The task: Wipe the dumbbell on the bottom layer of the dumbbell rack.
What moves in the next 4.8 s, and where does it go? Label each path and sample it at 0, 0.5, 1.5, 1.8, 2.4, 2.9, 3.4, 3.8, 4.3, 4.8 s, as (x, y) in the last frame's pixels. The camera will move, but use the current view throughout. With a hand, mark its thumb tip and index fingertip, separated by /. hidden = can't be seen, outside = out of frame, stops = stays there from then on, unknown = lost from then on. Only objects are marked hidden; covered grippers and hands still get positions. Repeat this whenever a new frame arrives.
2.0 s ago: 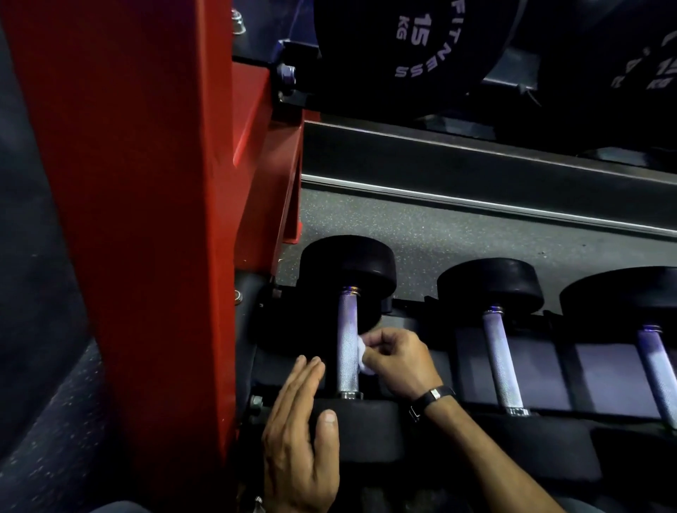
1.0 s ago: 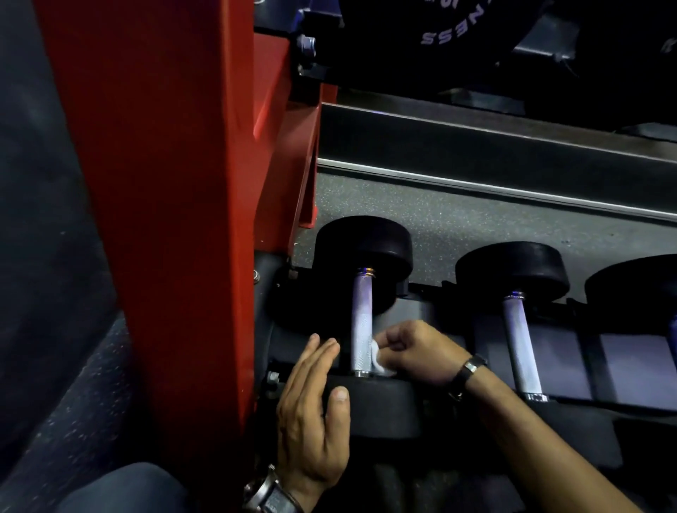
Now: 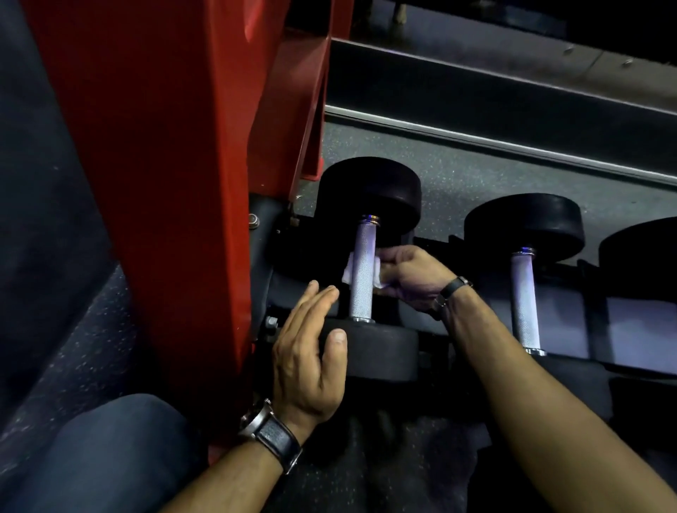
small white wipe: (362, 271) (367, 289) (383, 289) hidden hidden hidden hidden hidden hidden (466, 263)
left hand: (334, 324)/(334, 289) (339, 327)/(335, 289) (343, 326)/(337, 288) (341, 325)/(332, 288) (343, 325)/(333, 286) (341, 326)/(332, 286) (336, 325)/(328, 284) (335, 326)/(327, 285) (335, 325)/(328, 285) (391, 329)/(374, 277)
right hand: (369, 280)/(352, 261) (377, 298)/(355, 290) (393, 287)/(383, 293) (342, 250)/(349, 253) (337, 276)/(354, 276) (343, 269)/(352, 269) (352, 288)/(350, 290) (345, 247)/(362, 252) (370, 303)/(340, 304) (490, 273)/(466, 252)

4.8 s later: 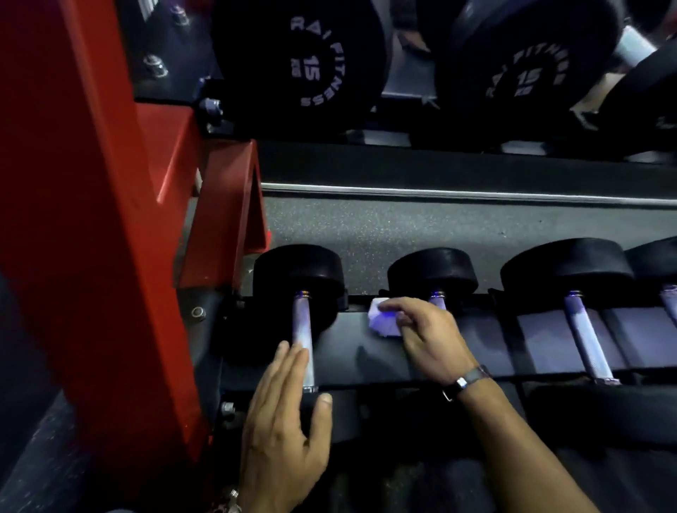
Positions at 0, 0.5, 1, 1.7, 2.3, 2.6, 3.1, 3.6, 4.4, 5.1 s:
small white wipe: (384, 318) (454, 305) (445, 307) (439, 303) (435, 312) (435, 318) (433, 314) (433, 311) (453, 350) (464, 322)
left hand: (323, 395)/(304, 351) (440, 362)/(429, 325) (397, 379)/(416, 327) (398, 370)/(414, 323) (397, 370)/(415, 323) (389, 368)/(416, 335) (387, 369)/(416, 337) (389, 369)/(418, 337) (388, 375)/(416, 339) (387, 378)/(415, 339)
right hand: (405, 323)/(381, 310) (455, 305)/(465, 313) (439, 310)/(450, 304) (444, 308)/(439, 312) (439, 318)/(433, 315) (441, 321)/(437, 319) (440, 317)/(437, 317) (440, 321)/(438, 320) (458, 346)/(459, 348) (461, 330)/(472, 334)

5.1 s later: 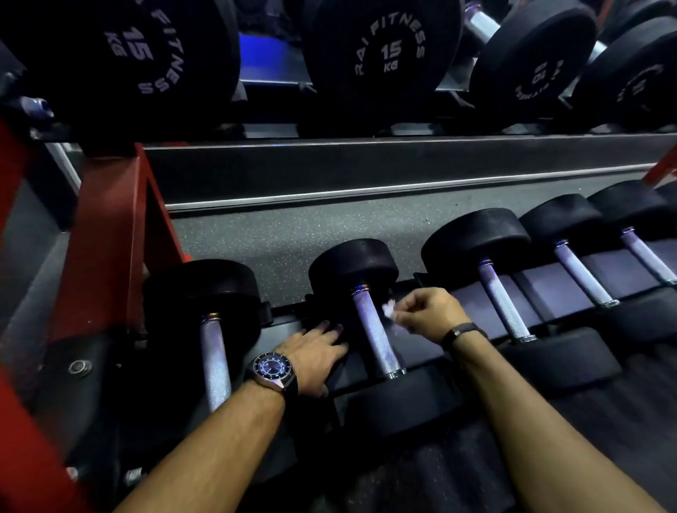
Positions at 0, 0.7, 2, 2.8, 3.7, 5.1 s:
small white wipe: (390, 311) (381, 313) (389, 336) (359, 316) (378, 311) hidden
left hand: (324, 387)/(348, 339) (326, 386)/(349, 340) (324, 381)/(347, 342) (323, 380)/(344, 344) (326, 380)/(346, 342) (331, 370)/(341, 350)
right hand: (389, 319)/(400, 322) (372, 306)/(381, 322) (401, 336)/(406, 340) (378, 330)/(355, 319) (380, 299)/(382, 304) (370, 335)/(386, 338)

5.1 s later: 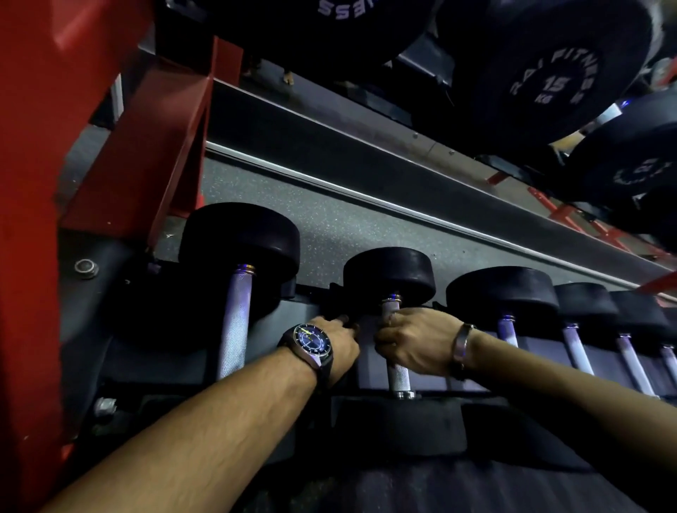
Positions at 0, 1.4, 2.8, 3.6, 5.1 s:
small white wipe: hidden (440, 338) (517, 340) (512, 331) (517, 348)
left hand: (336, 366)/(348, 350) (382, 346)/(377, 341) (464, 390)/(460, 355) (441, 398)/(448, 365) (435, 399)/(460, 357)
right hand: (391, 346)/(404, 355) (444, 343)/(425, 331) (518, 344)/(518, 351) (511, 328)/(507, 325) (522, 352)/(514, 346)

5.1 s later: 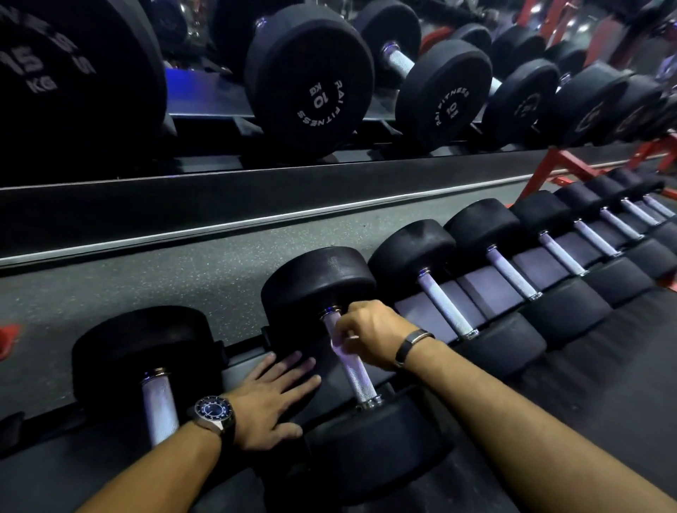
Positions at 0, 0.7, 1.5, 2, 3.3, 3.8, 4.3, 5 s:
small white wipe: (341, 344) (350, 374) (344, 348) (352, 334) (353, 332) (360, 354) (354, 336) (361, 342)
left hand: (293, 443)/(314, 373) (302, 429)/(321, 376) (297, 432)/(313, 377) (296, 439)/(310, 383) (294, 443)/(309, 384) (301, 429)/(319, 368) (297, 441)/(312, 384) (301, 427)/(320, 368)
right hand: (347, 346)/(338, 342) (359, 371)/(352, 370) (355, 358)/(346, 353) (352, 331)/(352, 332) (346, 333)/(358, 348) (357, 351)/(365, 362) (357, 343)/(362, 348) (369, 350)/(358, 350)

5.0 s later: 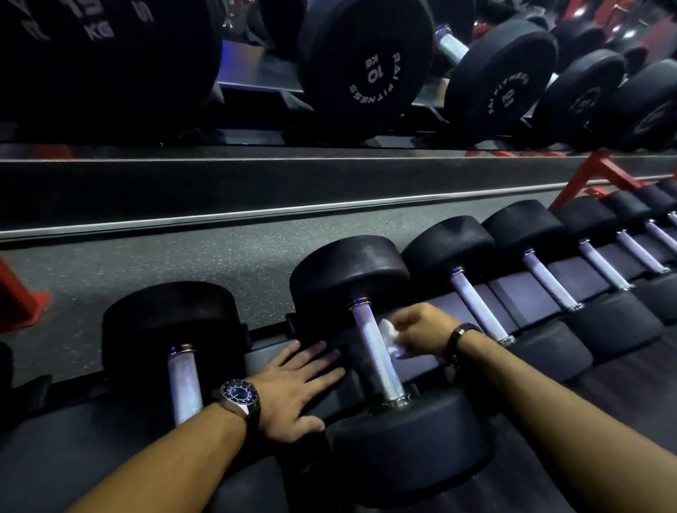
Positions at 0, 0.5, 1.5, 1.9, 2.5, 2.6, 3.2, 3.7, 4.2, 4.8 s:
small white wipe: (390, 337) (362, 338) (370, 330) (365, 336) (364, 313) (340, 331) hidden hidden hidden (388, 399)
right hand: (398, 347)/(387, 346) (378, 352)/(358, 342) (386, 351)/(361, 338) (380, 353)/(354, 340) (371, 309)/(363, 308) (365, 321)/(347, 320) (359, 338)/(374, 342) (367, 361)/(383, 367) (372, 383)/(392, 389) (384, 405)/(387, 400)

